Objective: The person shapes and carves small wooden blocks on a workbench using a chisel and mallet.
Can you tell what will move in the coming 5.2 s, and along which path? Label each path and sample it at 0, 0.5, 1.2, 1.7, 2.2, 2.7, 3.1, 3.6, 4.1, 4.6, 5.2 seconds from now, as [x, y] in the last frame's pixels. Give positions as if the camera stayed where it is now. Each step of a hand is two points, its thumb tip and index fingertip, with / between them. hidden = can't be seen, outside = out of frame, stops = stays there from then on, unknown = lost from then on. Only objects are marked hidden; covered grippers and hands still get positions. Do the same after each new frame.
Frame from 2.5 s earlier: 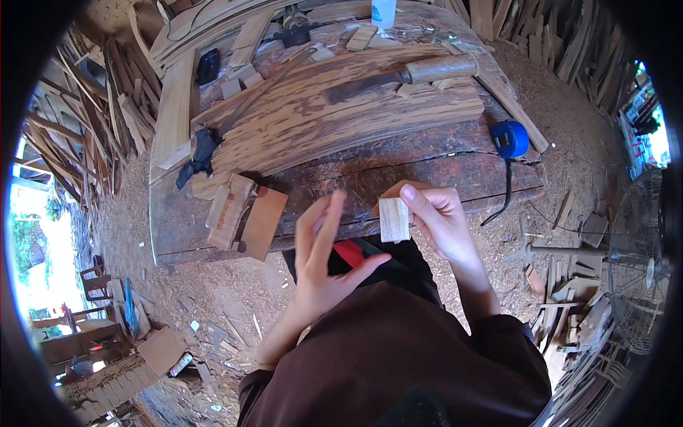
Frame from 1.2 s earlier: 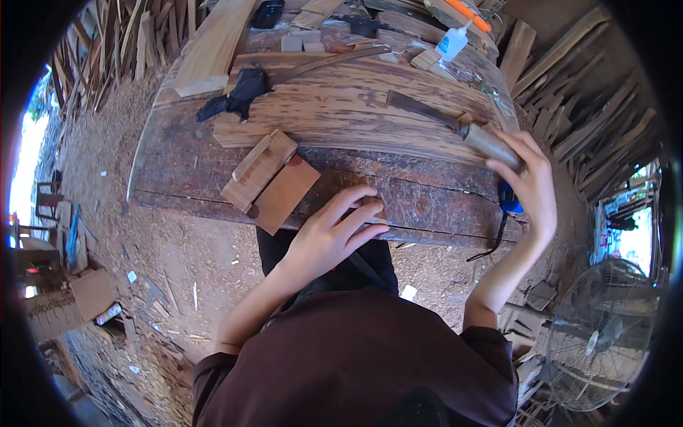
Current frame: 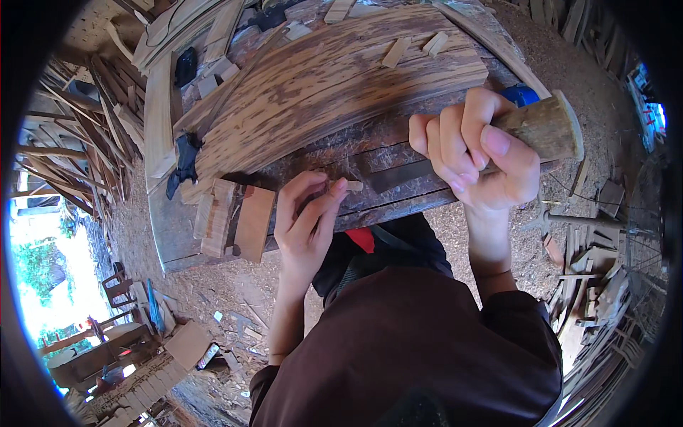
small pale wooden block: [350, 186] [352, 184] [354, 184] [354, 185] [353, 182] [351, 182] [345, 180] [343, 175] [347, 172] [348, 182] [341, 176]
chisel with thick wooden handle: [514, 132] [499, 125] [466, 141] [472, 168] [486, 171] [463, 167] [475, 159] [491, 158] stops
left hand: [339, 196]/[342, 186] [335, 194]/[340, 183] [339, 192]/[342, 183] [342, 193]/[342, 187] [342, 192]/[343, 185] [341, 191]/[339, 188] [324, 191]/[312, 163] [333, 198]/[314, 157] [352, 206]/[322, 178] [363, 202]/[326, 165] [342, 193]/[336, 162]
right hand: [493, 133]/[484, 155] [448, 129]/[455, 152] [401, 136]/[422, 161] [403, 150]/[418, 171] [413, 150]/[426, 170] [403, 152]/[414, 166] [420, 146]/[429, 162] [448, 142]/[453, 164] [451, 145]/[453, 160] [450, 146]/[455, 165] [444, 142]/[451, 161]

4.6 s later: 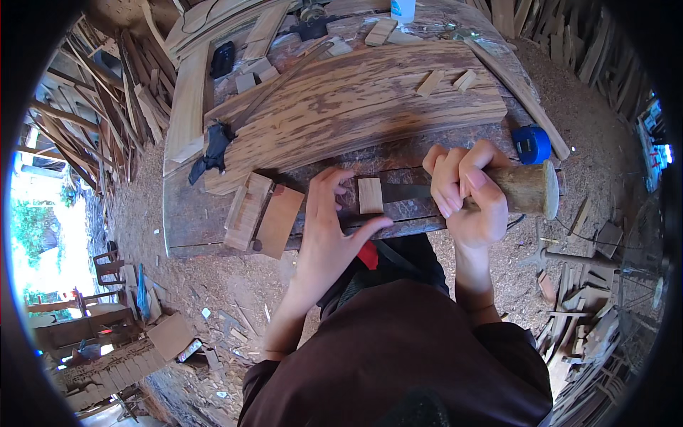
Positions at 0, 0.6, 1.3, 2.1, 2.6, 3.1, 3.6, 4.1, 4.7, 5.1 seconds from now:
small pale wooden block: [370, 195] [365, 189] [360, 194] [360, 197] [356, 193] [361, 191] [372, 195] [381, 194] [374, 186] [375, 185]
chisel with thick wooden handle: [509, 189] [509, 187] [461, 146] [459, 129] [470, 148] [497, 146] [499, 152] [511, 167] [498, 151] [494, 145]
left hand: [381, 216]/[353, 177] [363, 205]/[364, 175] [348, 204]/[350, 188] [348, 201]/[349, 185] [349, 201]/[347, 184] [353, 201]/[352, 184] [362, 205]/[359, 190] [372, 209]/[368, 193] [368, 197]/[365, 181] [366, 200]/[365, 183]
right hand: [474, 173]/[474, 190] [471, 169]/[473, 185] [421, 124]/[433, 150] [395, 127]/[408, 145] [410, 137]/[417, 158] [432, 126]/[436, 149] [428, 135]/[437, 158] [461, 148]/[468, 178] [446, 131]/[452, 155] [425, 132]/[435, 144]

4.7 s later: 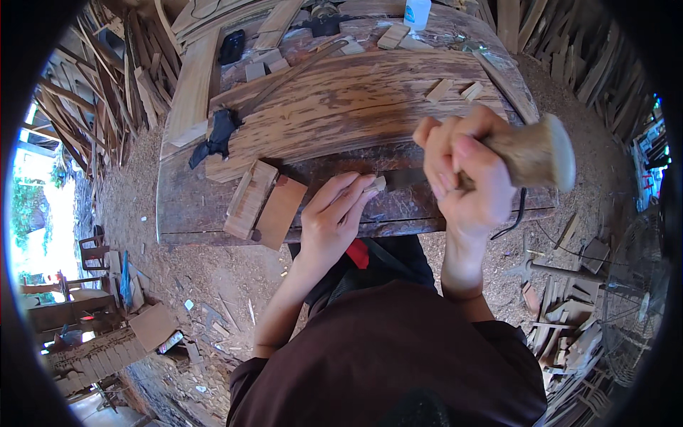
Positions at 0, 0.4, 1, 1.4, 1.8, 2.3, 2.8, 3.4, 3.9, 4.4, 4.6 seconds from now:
chisel with thick wooden handle: [507, 156] [504, 150] [515, 165] [529, 168] [510, 168] [513, 157] [522, 159] [494, 157] [505, 178] [507, 190] [500, 164]
right hand: [462, 134]/[464, 157] [443, 133]/[450, 145] [484, 144]/[482, 161] [476, 142]/[477, 163] [474, 149]/[474, 165] [478, 140]/[480, 164] [453, 140]/[458, 161] [445, 142]/[447, 155] [469, 159]/[468, 176] [452, 164]/[453, 178] [461, 148]/[463, 167]

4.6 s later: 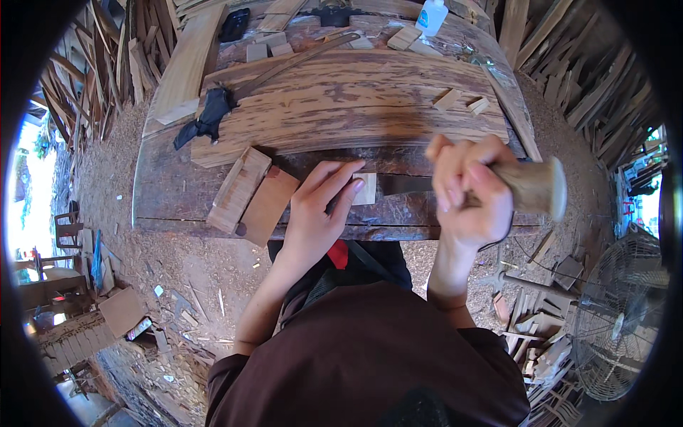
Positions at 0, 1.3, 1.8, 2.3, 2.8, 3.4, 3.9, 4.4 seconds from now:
chisel with thick wooden handle: [512, 186] [487, 157] [528, 191] [525, 188] [508, 182] [484, 175] [524, 185] [530, 201]
left hand: [358, 188]/[360, 167] [363, 202]/[364, 183] [363, 199]/[364, 184] [362, 199]/[363, 184] [361, 200]/[361, 185] stops
right hand: [478, 165]/[475, 183] [459, 154]/[461, 173] [501, 168]/[492, 192] [498, 176]/[490, 196] [474, 165]/[470, 185] [433, 162]/[440, 173] [479, 159]/[476, 178] [499, 177]/[489, 198]

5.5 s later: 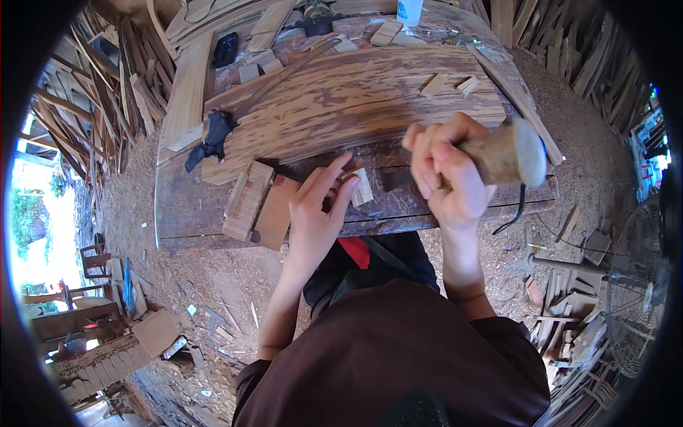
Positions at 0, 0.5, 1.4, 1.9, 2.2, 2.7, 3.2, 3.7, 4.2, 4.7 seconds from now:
small pale wooden block: [359, 187] [364, 202] [359, 182] [362, 182] [359, 182] [358, 182] [360, 184] [359, 187] stops
chisel with thick wooden handle: [482, 157] [514, 201] [494, 135] [440, 135] [447, 128] [470, 141] [497, 129] [486, 101] [472, 107] [462, 123]
left hand: [353, 186]/[350, 167] [367, 228]/[358, 202] [351, 191]/[348, 176] [352, 190]/[351, 177] [351, 190]/[350, 177] [352, 192]/[348, 176] [349, 192]/[349, 178] [348, 192]/[351, 176] [341, 191]/[355, 170] [340, 193]/[355, 174]
right hand: [435, 145]/[441, 159] [482, 184]/[483, 195] [438, 129]/[443, 144] [383, 133]/[391, 138] [394, 127]/[408, 141] [426, 140]/[434, 157] [451, 125]/[460, 144] [448, 102]/[444, 125] [417, 111]/[425, 132] [400, 122]/[411, 142]

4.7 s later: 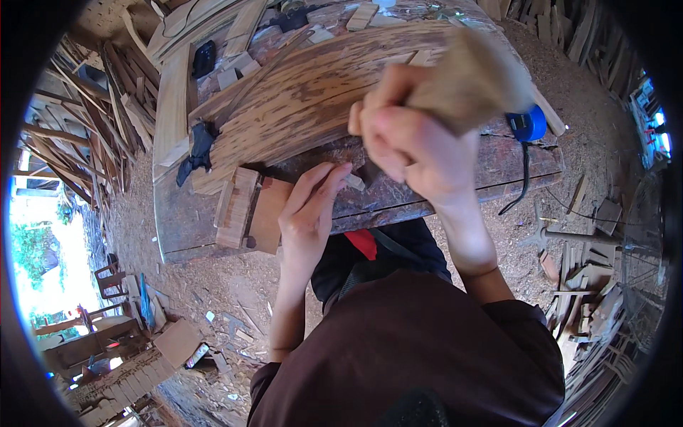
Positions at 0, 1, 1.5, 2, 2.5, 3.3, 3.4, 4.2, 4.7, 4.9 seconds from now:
small pale wooden block: [354, 183] [354, 181] [335, 186] [344, 185] [364, 173] [367, 173] stops
chisel with thick wooden handle: [440, 100] [448, 140] [469, 147] [471, 168] [433, 159] [411, 156] [410, 154] [411, 139] [382, 148] [387, 150]
left hand: [332, 189]/[344, 168] [331, 184]/[338, 168] [310, 189]/[305, 169] [331, 194]/[323, 172] [360, 186]/[357, 167] [363, 190]/[357, 171] [362, 190]/[357, 171] [360, 187]/[355, 168] [362, 191]/[357, 172] [364, 193]/[359, 173]
right hand: [369, 109]/[386, 130] [386, 145]/[406, 156] [518, 116]/[507, 108] [538, 138]/[508, 129] [551, 110]/[517, 100] [518, 75]/[487, 102] [518, 76]/[486, 106] [522, 6]/[473, 54] [461, 25]/[437, 76] [461, 15]/[435, 67]

